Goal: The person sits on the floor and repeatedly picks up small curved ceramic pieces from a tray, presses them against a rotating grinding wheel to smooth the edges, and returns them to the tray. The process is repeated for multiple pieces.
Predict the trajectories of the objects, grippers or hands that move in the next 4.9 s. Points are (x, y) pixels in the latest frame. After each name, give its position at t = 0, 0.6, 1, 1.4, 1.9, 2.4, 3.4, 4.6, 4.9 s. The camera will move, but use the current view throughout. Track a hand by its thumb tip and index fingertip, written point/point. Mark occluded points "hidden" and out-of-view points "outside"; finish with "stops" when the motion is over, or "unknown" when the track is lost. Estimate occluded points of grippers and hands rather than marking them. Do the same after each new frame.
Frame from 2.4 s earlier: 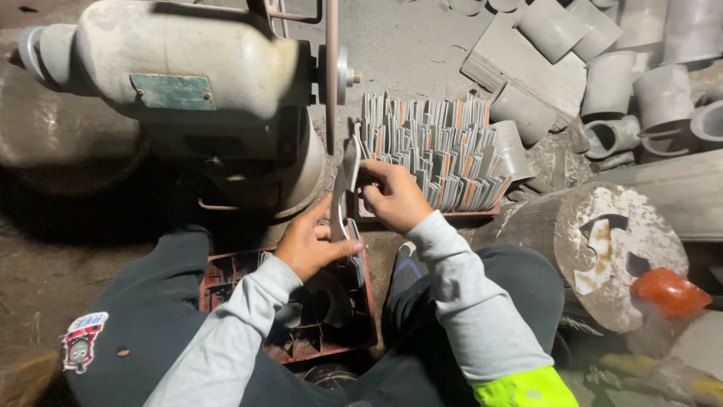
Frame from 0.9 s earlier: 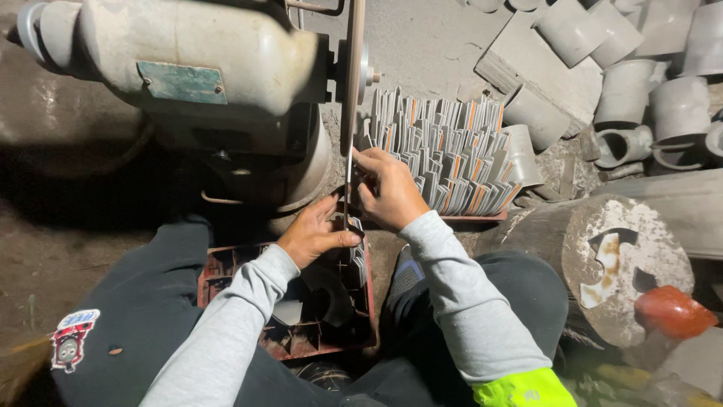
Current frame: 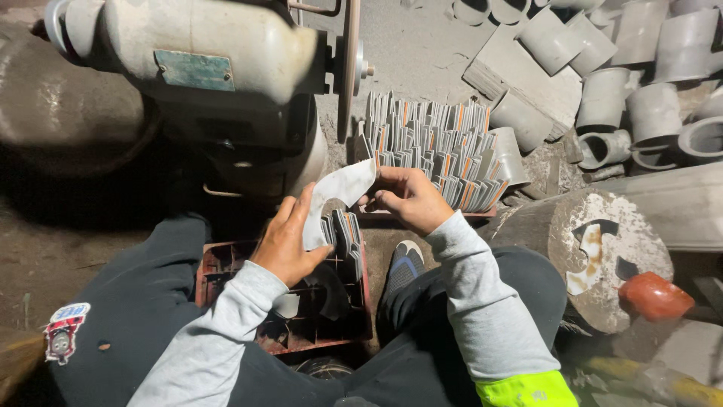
white curved flat piece: (333, 190) (342, 165) (341, 154) (338, 196) (358, 193) (354, 148) (352, 215) (324, 257) (379, 220)
left hand: (327, 250)/(307, 183) (349, 217)/(347, 180) (346, 184)/(347, 183) (311, 244)/(312, 181) (314, 224)/(291, 169) (349, 202)/(358, 188) (311, 239)/(311, 205) (338, 248)/(336, 247) (295, 235)/(304, 239)
right hand: (377, 196)/(360, 182) (354, 160)/(346, 137) (351, 135)/(345, 114) (387, 204)/(361, 192) (371, 211)/(367, 199) (365, 161)/(359, 129) (404, 196)/(390, 160) (350, 234)/(351, 215) (425, 251)/(416, 241)

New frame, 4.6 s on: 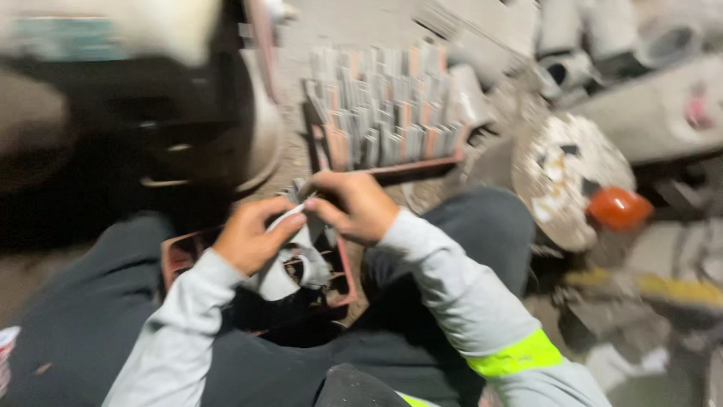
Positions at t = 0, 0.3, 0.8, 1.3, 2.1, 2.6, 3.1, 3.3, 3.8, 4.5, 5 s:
white curved flat piece: (285, 232) (329, 184) hidden hidden (234, 295) (223, 295) (224, 296) (222, 298) (225, 298) (224, 308) (242, 289)
metal pincers: hidden hidden hidden (422, 303) (487, 265) (331, 311) (328, 312) (327, 314) (332, 314) (336, 320) (415, 275)
left hand: (301, 221)/(300, 220) (253, 213)/(264, 216) unknown
right hand: (306, 204)/(305, 184) (382, 210)/(373, 202) (477, 241)/(467, 234) (414, 323)/(430, 310) (473, 293)/(471, 292) (337, 336)/(321, 305) (338, 335)/(328, 313) (339, 337)/(331, 319) (343, 340)/(339, 320) (351, 342)/(349, 320) (418, 303)/(411, 284)

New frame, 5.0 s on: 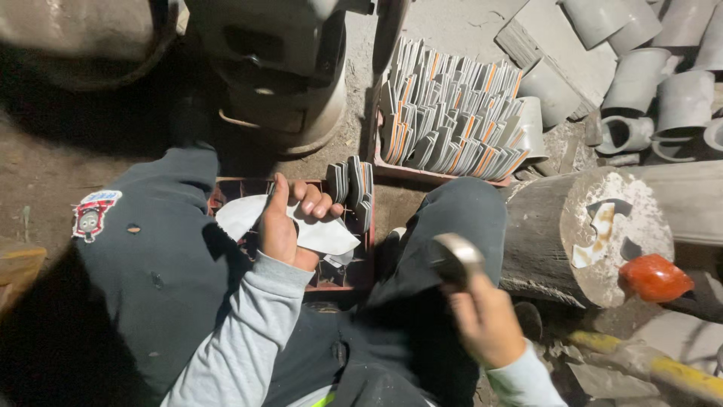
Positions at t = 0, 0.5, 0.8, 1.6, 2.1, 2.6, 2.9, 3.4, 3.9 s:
white curved flat piece: (291, 226) (322, 223) (369, 220) (377, 88) (378, 90) (359, 117) (371, 117) (375, 89) (378, 149)
left hand: (275, 173)/(298, 196) (326, 186)/(338, 196) (396, 206)/(379, 189) (380, 124)/(385, 113) (383, 114)/(389, 104) (354, 174)/(329, 107) (381, 168)/(357, 119) (384, 99)/(392, 100) (333, 173)/(361, 121)
right hand: (454, 291)/(450, 271) (489, 295)/(491, 298) (446, 220)/(435, 208) (393, 79)/(387, 54) (396, 82)/(386, 43) (402, 132)/(388, 114) (400, 124)/(390, 100) (394, 79)/(385, 42) (422, 137)/(395, 144)

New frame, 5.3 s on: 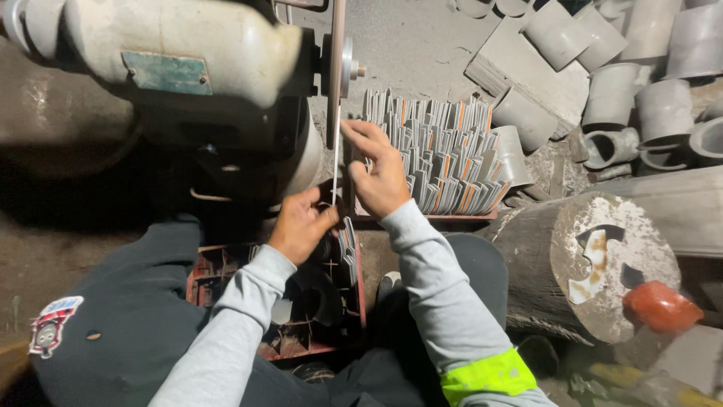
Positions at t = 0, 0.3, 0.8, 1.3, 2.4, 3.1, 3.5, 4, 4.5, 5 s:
white curved flat piece: (336, 158) (355, 216) (341, 169) (342, 130) (310, 262) (314, 266) (305, 231) (305, 239) (328, 262) (334, 253)
gray curved flat piece: (324, 294) (324, 294) (324, 294) (324, 294) hidden hidden (297, 241) (298, 248) (325, 266) (331, 256)
left hand: (343, 208)/(345, 193) (313, 246)/(315, 205) (347, 218)/(351, 208) (349, 163)/(351, 163) (289, 244)/(277, 216) (296, 243)/(280, 221) (283, 209)/(284, 204) (292, 211)/(298, 200) (330, 255)/(325, 232) (335, 261)/(334, 241)
right hand: (362, 165)/(343, 125) (400, 204)/(382, 187) (361, 180)/(347, 139) (360, 127)/(349, 94) (334, 274)/(339, 262) (323, 278)/(331, 267) (314, 261)/(320, 236) (320, 266)/(312, 230) (380, 216)/(381, 184) (358, 223)/(359, 192)

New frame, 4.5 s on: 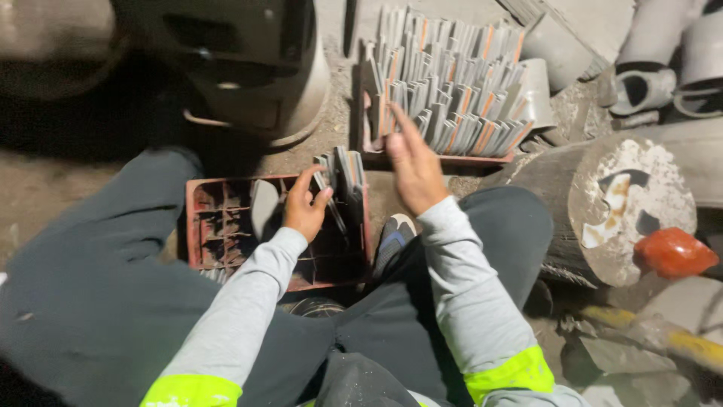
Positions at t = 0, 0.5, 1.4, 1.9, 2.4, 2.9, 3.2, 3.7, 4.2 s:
gray curved flat piece: (262, 207) (262, 207) (261, 206) (263, 205) (320, 145) (361, 56) (351, 49) (363, 112) (352, 43)
left hand: (330, 190)/(324, 165) (333, 200)/(333, 178) (197, 165)/(187, 138) (240, 168)/(226, 139) (308, 195)/(296, 152) (356, 122)/(355, 109) (348, 114)/(351, 108) (333, 173)/(334, 136) (345, 109)/(350, 97)
right hand: (390, 138)/(392, 102) (365, 142)/(367, 110) (276, 237)/(284, 213) (272, 240)/(276, 220) (318, 178)/(328, 142) (373, 94)/(366, 43) (365, 73)/(355, 25) (387, 127)/(366, 99) (369, 58)/(357, 6)

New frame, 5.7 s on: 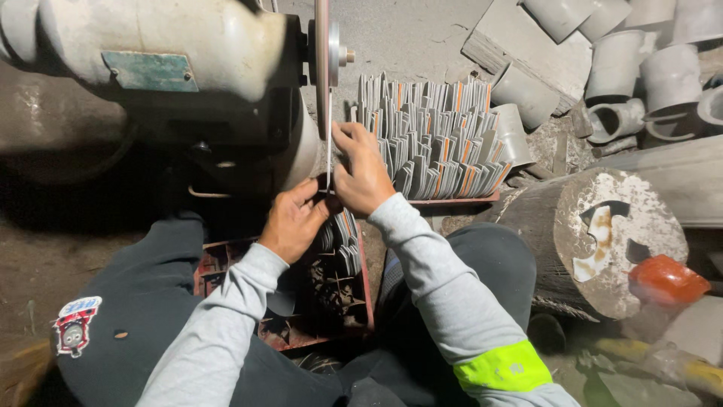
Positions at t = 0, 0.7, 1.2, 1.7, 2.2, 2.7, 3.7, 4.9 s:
gray curved flat piece: (329, 141) (337, 135) (335, 172) (347, 199) (339, 151) (330, 172) (330, 171) (329, 210)
left hand: (333, 205)/(341, 187) (339, 186)/(340, 166) (344, 229)/(343, 205) (339, 239)/(326, 178) (347, 191)/(342, 165) (342, 217)/(342, 190) (340, 218)/(334, 185) (298, 230)/(320, 185)
right hand: (345, 166)/(332, 124) (354, 153)/(341, 113) (355, 197)/(338, 152) (373, 192)/(368, 176) (359, 151)/(343, 113) (351, 177)/(339, 143) (350, 170)/(334, 142) (363, 210)/(349, 195)

